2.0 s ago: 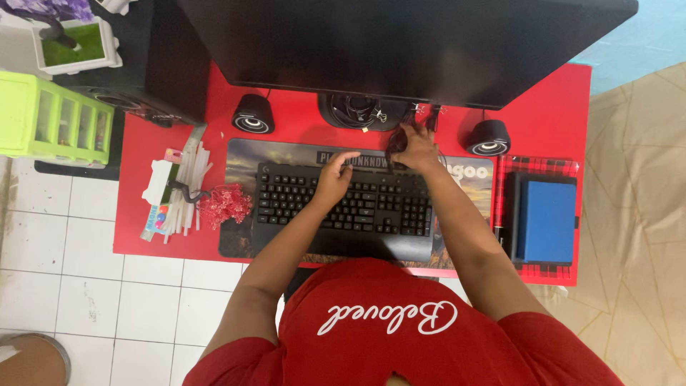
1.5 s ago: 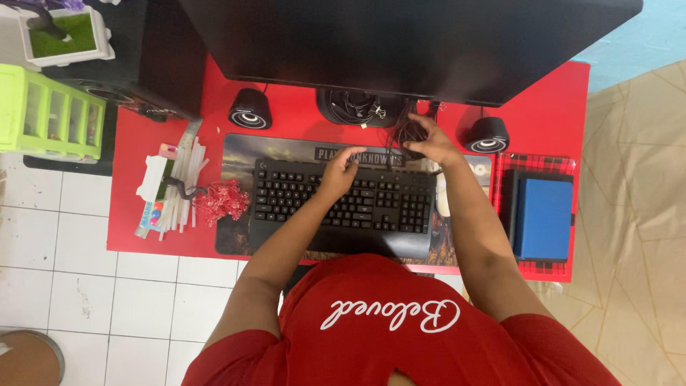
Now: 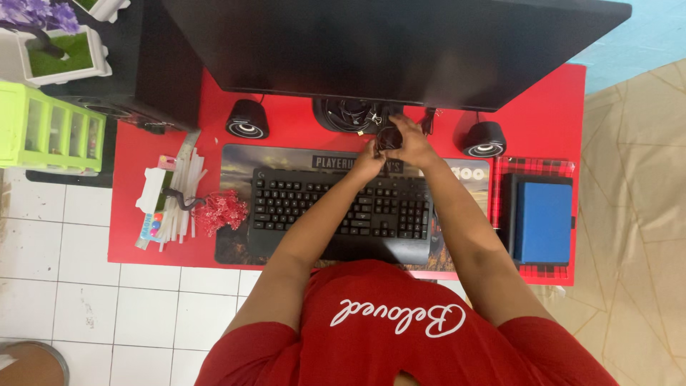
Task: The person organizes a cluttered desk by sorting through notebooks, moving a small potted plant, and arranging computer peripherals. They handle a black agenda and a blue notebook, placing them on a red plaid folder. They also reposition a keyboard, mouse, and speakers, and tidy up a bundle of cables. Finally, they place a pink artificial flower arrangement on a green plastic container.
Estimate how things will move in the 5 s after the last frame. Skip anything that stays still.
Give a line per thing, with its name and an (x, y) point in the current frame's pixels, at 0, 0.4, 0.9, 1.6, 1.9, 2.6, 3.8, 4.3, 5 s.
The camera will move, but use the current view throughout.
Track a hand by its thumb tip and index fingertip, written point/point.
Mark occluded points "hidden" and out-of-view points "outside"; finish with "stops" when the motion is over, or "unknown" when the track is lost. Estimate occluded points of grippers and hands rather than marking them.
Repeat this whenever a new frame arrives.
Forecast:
black power adapter with coiled cable: (389, 138) (397, 143) (394, 142) (387, 142) (389, 151) (379, 148) (394, 172) (421, 182) (432, 174)
left hand: (387, 155)/(387, 141) (394, 144)/(385, 131) (392, 142)/(387, 134) (378, 144)/(373, 127) (374, 149)/(371, 134) (351, 149)/(361, 135) (382, 171)/(382, 154) (407, 176)/(411, 161) (416, 166)/(418, 151)
right hand: (385, 157)/(392, 116) (405, 166)/(409, 131) (403, 163)/(409, 136) (409, 152)/(407, 143) (411, 160)/(408, 149) (399, 164)/(404, 144) (428, 181)/(421, 169) (461, 188)/(459, 174) (487, 196)/(492, 186)

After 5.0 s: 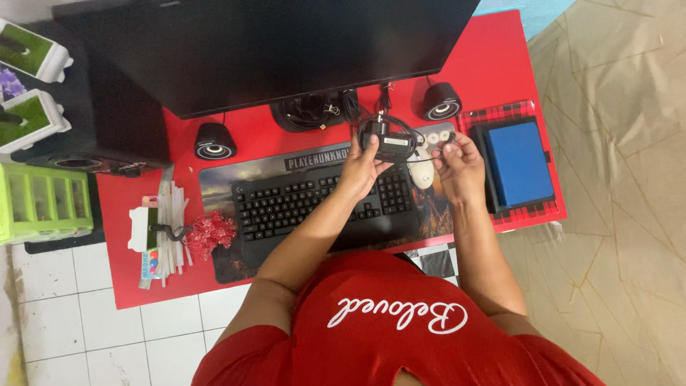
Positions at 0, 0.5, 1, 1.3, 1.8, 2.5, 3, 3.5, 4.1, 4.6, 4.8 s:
black power adapter with coiled cable: (391, 142) (392, 151) (381, 141) (373, 141) (368, 142) (374, 123) (372, 99) (375, 95) (372, 93) hidden hidden
left hand: (373, 137)/(373, 124) (381, 145)/(379, 130) (370, 135)/(365, 120) (362, 134)/(358, 125) (344, 133)/(352, 129) (346, 118)/(342, 113) (359, 134)/(367, 116) (352, 129)/(352, 123) (347, 134)/(348, 122) stops
right hand: (447, 147)/(449, 136) (414, 148)/(408, 143) (409, 133)/(402, 116) (398, 141)/(398, 125) (388, 147)/(389, 137) (389, 133)/(389, 129) (382, 101)/(382, 102) (377, 90)/(380, 90) (364, 88)/(373, 84) (362, 84)/(366, 74) (362, 85)/(366, 72)

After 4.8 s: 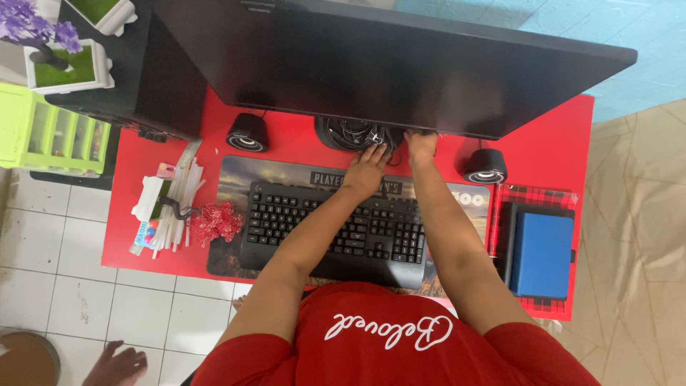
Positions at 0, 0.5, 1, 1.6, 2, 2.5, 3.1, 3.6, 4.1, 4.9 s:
white computer mouse: (442, 227) (442, 227) (442, 227) (442, 227) (444, 212) (459, 207) stops
black keyboard: (334, 232) (334, 232) (334, 232) (334, 232) (334, 232) (334, 232) (338, 232) (338, 229) (349, 225) (348, 224)
left hand: (378, 170)/(387, 153) (376, 172)/(387, 153) (383, 185)/(392, 170) (377, 192)/(389, 180) (408, 207)/(418, 198) (409, 214)/(417, 200) (278, 217)/(261, 196) (268, 214)/(250, 196) (275, 209)/(259, 194) (264, 200)/(259, 190)
right hand: (411, 123)/(419, 111) (402, 130)/(408, 109) (425, 156)/(434, 141) (446, 179)/(451, 167) (437, 228)/(460, 210) (457, 222)/(475, 208) (417, 242)/(428, 233) (417, 239)/(426, 230) (432, 231)/(440, 223) (430, 234)/(439, 224)

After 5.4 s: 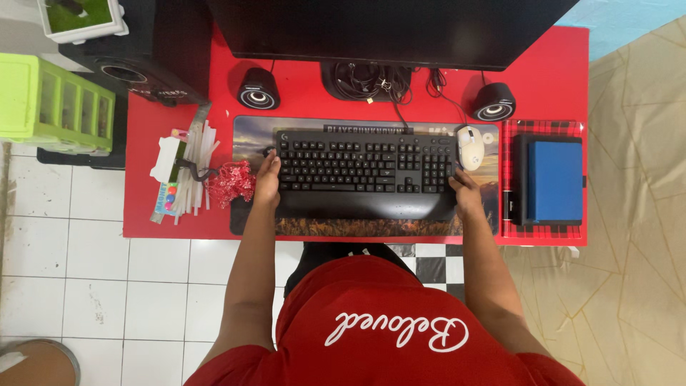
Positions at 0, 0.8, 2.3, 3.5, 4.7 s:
pink artificial plant in white pot: (200, 174) (200, 174) (205, 173) (284, 143) (261, 164)
left hand: (277, 159)/(276, 150) (306, 165)/(284, 145) (131, 147)/(136, 133) (263, 184)/(242, 155) (240, 225)/(214, 178)
right hand: (450, 177)/(454, 166) (418, 161)/(418, 149) (240, 147)/(246, 138) (292, 153)/(281, 142) (266, 175)/(257, 172)

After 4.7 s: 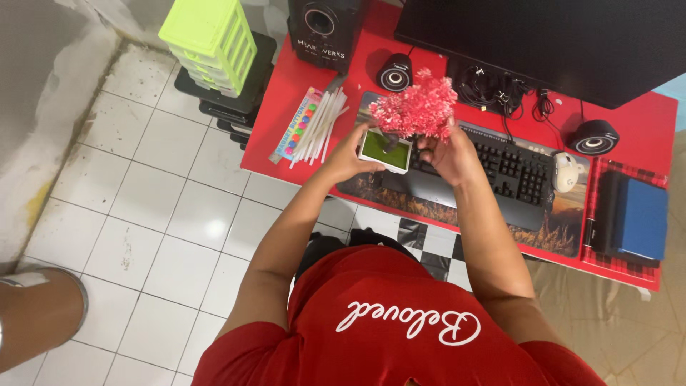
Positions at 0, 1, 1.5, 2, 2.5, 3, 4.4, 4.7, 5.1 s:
pink artificial plant in white pot: (402, 127) (379, 144) (360, 123) (338, 114) (274, 95) (159, 21) outside stops
left hand: (382, 169)/(372, 122) (362, 190)/(356, 156) (344, 178)/(341, 139) (323, 132)/(326, 115) (248, 96)/(252, 79) (128, 28)/(139, 24) (172, 29)/outside (175, 41)/(169, 2) (177, 43)/(174, 6)
right hand: (446, 121)/(428, 120) (368, 164)/(366, 157) (353, 188)/(355, 149) (336, 168)/(338, 137) (281, 134)/(275, 104) (152, 72)/(155, 38) (207, 33)/outside (215, 42)/(229, 19) (216, 47)/(225, 22)

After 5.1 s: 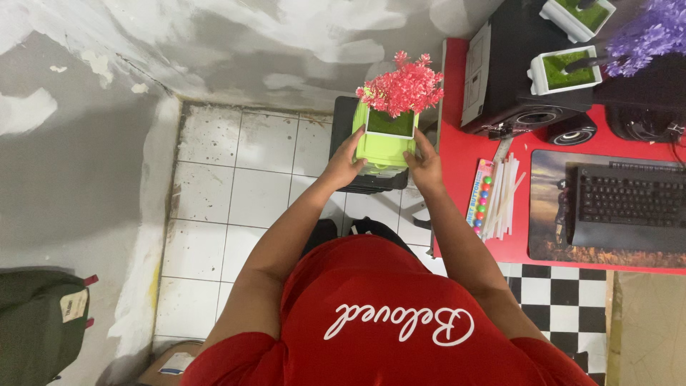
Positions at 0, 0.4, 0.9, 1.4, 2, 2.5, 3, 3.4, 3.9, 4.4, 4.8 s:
left hand: (365, 160)/(362, 126) (367, 160)/(366, 124) (365, 161)/(364, 125) (366, 167)/(363, 132) (369, 168)/(364, 132) (359, 152)/(349, 126) (358, 147)/(357, 128) (356, 147)/(354, 127) (361, 150)/(360, 125) (363, 150)/(363, 124) (358, 154)/(345, 128)
right hand: (404, 155)/(412, 129) (405, 153)/(414, 127) (404, 155)/(412, 130) (408, 156)/(413, 134) (407, 159)/(412, 134) (412, 159)/(423, 133) (412, 156)/(414, 133) (408, 156)/(411, 134) (407, 154)/(411, 132) (408, 153)/(411, 132) (419, 167)/(430, 148)

